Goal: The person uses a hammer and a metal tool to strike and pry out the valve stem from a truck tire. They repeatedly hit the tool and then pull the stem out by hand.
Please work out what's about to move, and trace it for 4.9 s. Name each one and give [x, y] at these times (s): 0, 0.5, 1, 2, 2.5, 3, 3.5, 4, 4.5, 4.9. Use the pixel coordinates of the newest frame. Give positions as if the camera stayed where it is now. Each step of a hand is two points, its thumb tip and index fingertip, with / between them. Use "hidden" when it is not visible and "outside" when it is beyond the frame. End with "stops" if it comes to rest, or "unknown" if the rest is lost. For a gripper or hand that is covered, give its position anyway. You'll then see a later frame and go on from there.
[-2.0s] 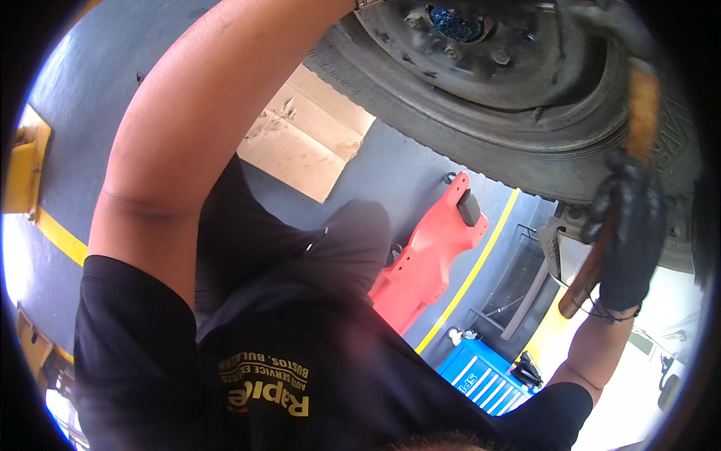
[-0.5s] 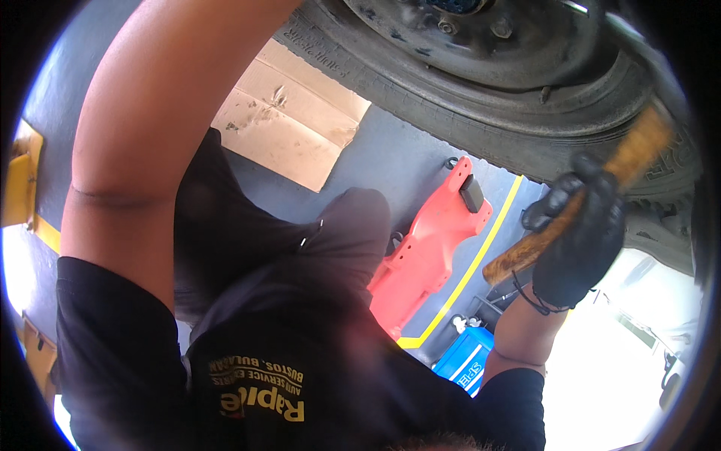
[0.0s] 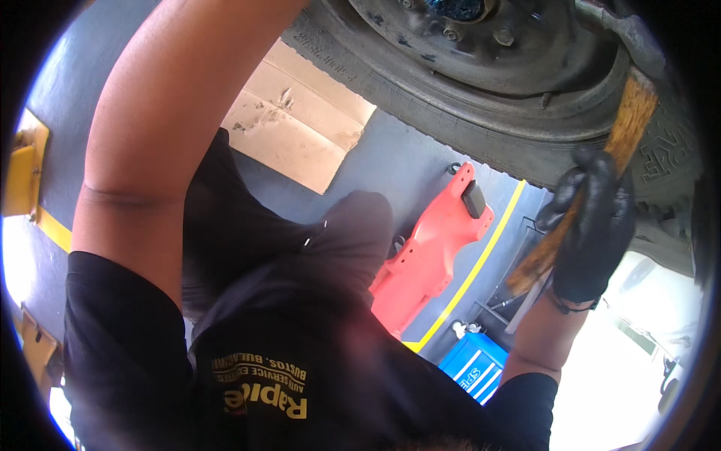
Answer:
wooden-handled ball-peen hammer: [614, 158] [672, 257] [671, 230] [644, 227] [634, 179] [659, 186] hidden hidden [679, 138] hidden
flat metal chisel tool: [568, 14] [566, 13] [564, 11] [573, 36] [572, 4] outside outside outside outside outside
left hand: outside outside [543, 3]/outside [537, 2]/outside outside outside outside outside outside outside
right hand: [617, 171]/[584, 156] [638, 275]/[676, 239] [643, 241]/[674, 208] [605, 221]/[619, 192] [611, 203]/[600, 190] [634, 181]/[644, 145] [681, 183]/[683, 149] unknown

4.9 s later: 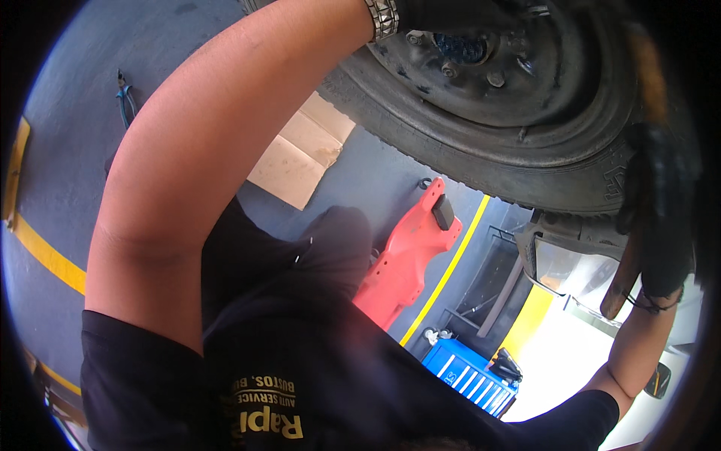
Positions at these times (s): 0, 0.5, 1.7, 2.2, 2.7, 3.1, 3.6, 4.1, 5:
wooden-handled ball-peen hammer: [653, 141] [636, 127] [350, 174] [299, 160] [295, 176] [292, 175] [298, 186] stops
flat metal chisel tool: [532, 11] outside [283, 36] [218, 90] [203, 118] [187, 138] [208, 110] hidden hidden
left hand: [518, 27]/[521, 17] [508, 19]/[523, 6] [298, 34]/[301, 28] [222, 84]/[220, 89] [201, 130]/[185, 133] [181, 145]/[169, 135] [205, 107]/[202, 84] [400, 160]/[389, 139] [293, 116]/[280, 99]
right hand: [634, 181]/[635, 142] [636, 165]/[630, 124] [351, 183]/[362, 181] [297, 168]/[301, 166] [291, 181]/[298, 184] [289, 189]/[299, 185] [348, 156]/[358, 158] outside unknown

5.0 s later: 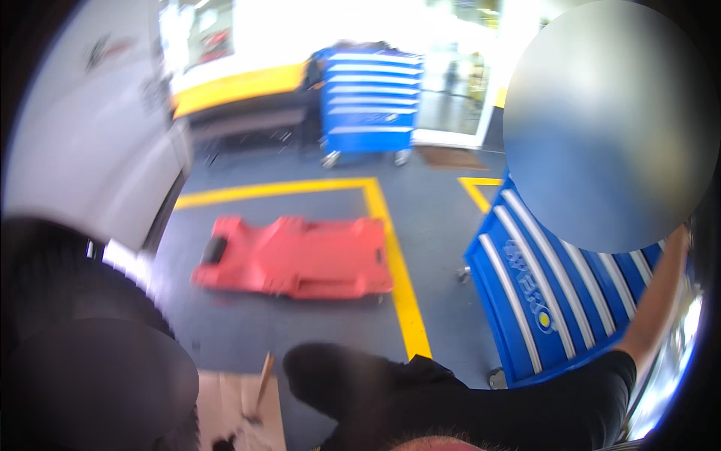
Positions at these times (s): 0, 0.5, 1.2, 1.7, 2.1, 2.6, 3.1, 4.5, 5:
flat metal chisel tool: hidden outside outside outside [272, 437] outside outside outside outside
dark rag: hidden hidden hidden hidden hidden hidden hidden [218, 446] outside
left hand: [221, 413]/[218, 426] [242, 448]/outside outside outside [277, 433]/[269, 434] outside outside outside outside
right hand: [667, 190]/[671, 188] [363, 330]/[357, 326] [235, 350]/[226, 350] [223, 398]/[221, 388] [247, 341]/[238, 331] [186, 355]/[172, 349] outside [212, 437]/[198, 441] [159, 442]/outside

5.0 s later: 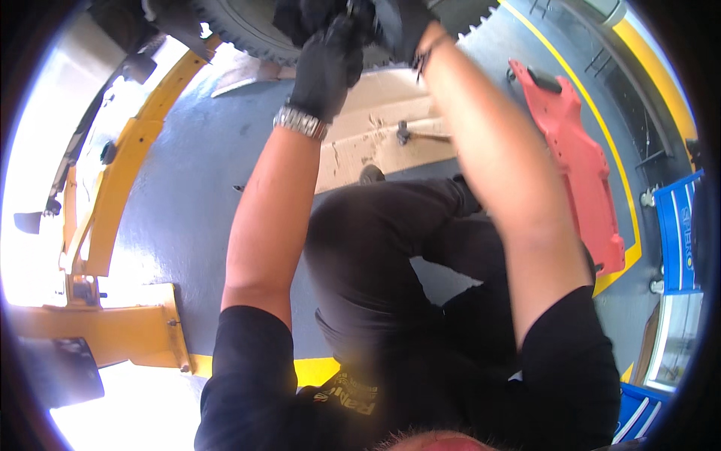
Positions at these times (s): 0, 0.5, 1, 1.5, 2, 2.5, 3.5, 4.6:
wooden-handled ball-peen hammer: [434, 138] [434, 138] [434, 138] [434, 138] [446, 139] [445, 138] [445, 135] outside
flat metal chisel tool: [349, 14] [394, 23] [251, 116] [270, 63] outside hidden hidden outside
dark rag: [299, 17] [420, 26] [425, 65] [347, 129] stops
left hand: [354, 22]/[367, 38] [382, 37]/[373, 39] [240, 135]/[240, 128] [257, 52]/[250, 45] outside outside outside outside
right hand: outside outside [407, 58]/[398, 37] [398, 132]/[402, 122] [416, 144]/[416, 142] [417, 146]/[416, 145] [418, 145]/[417, 142] outside

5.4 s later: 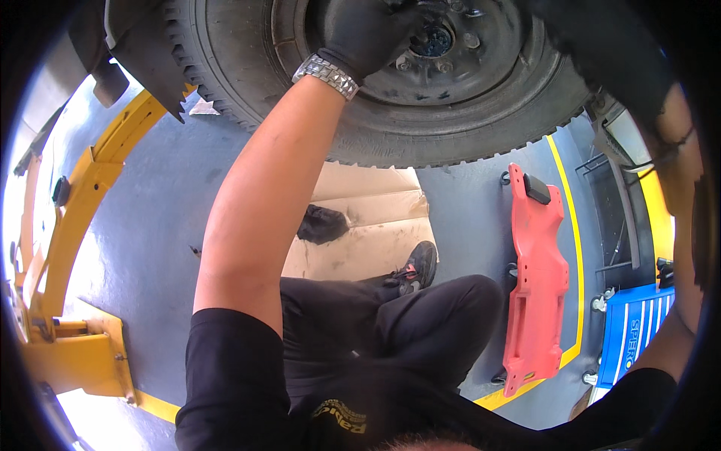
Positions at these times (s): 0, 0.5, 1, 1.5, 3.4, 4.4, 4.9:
wooden-handled ball-peen hammer: [591, 68] [630, 94] [643, 120] [645, 132] [624, 113] [615, 100] [634, 106]
flat metal chisel tool: [411, 11] [410, 18] [408, 24] hidden [427, 24] [427, 4] outside
left hand: [421, 13]/outside [422, 18]/outside [406, 3]/outside [436, 3]/outside outside [439, 9]/outside [437, 23]/[442, 7]
right hand: outside outside outside [600, 50]/[595, 38] [603, 25]/[598, 29] outside/[570, 10] [597, 23]/[584, 37]

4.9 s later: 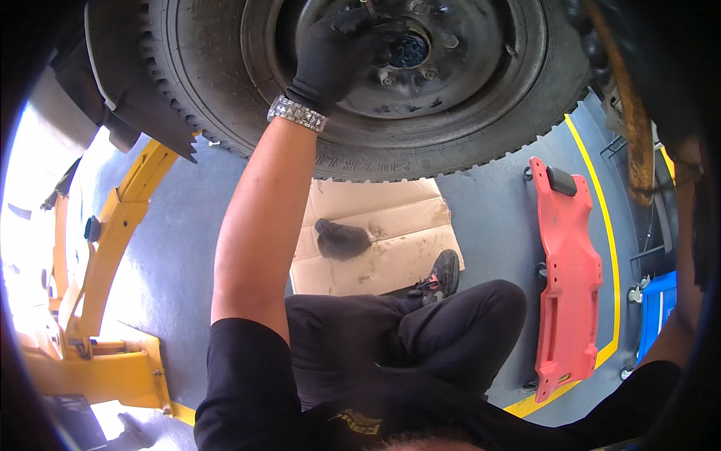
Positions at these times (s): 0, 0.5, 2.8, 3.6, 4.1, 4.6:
wooden-handled ball-peen hammer: [620, 73] hidden hidden [638, 117] [655, 102] [436, 252]
flat metal chisel tool: [370, 14] hidden [383, 9] [398, 7] [398, 8] [319, 210]
left hand: [399, 33]/[401, 14] [390, 30]/outside [390, 24]/outside [403, 22]/outside [409, 28]/[411, 19] [327, 219]/[330, 210]

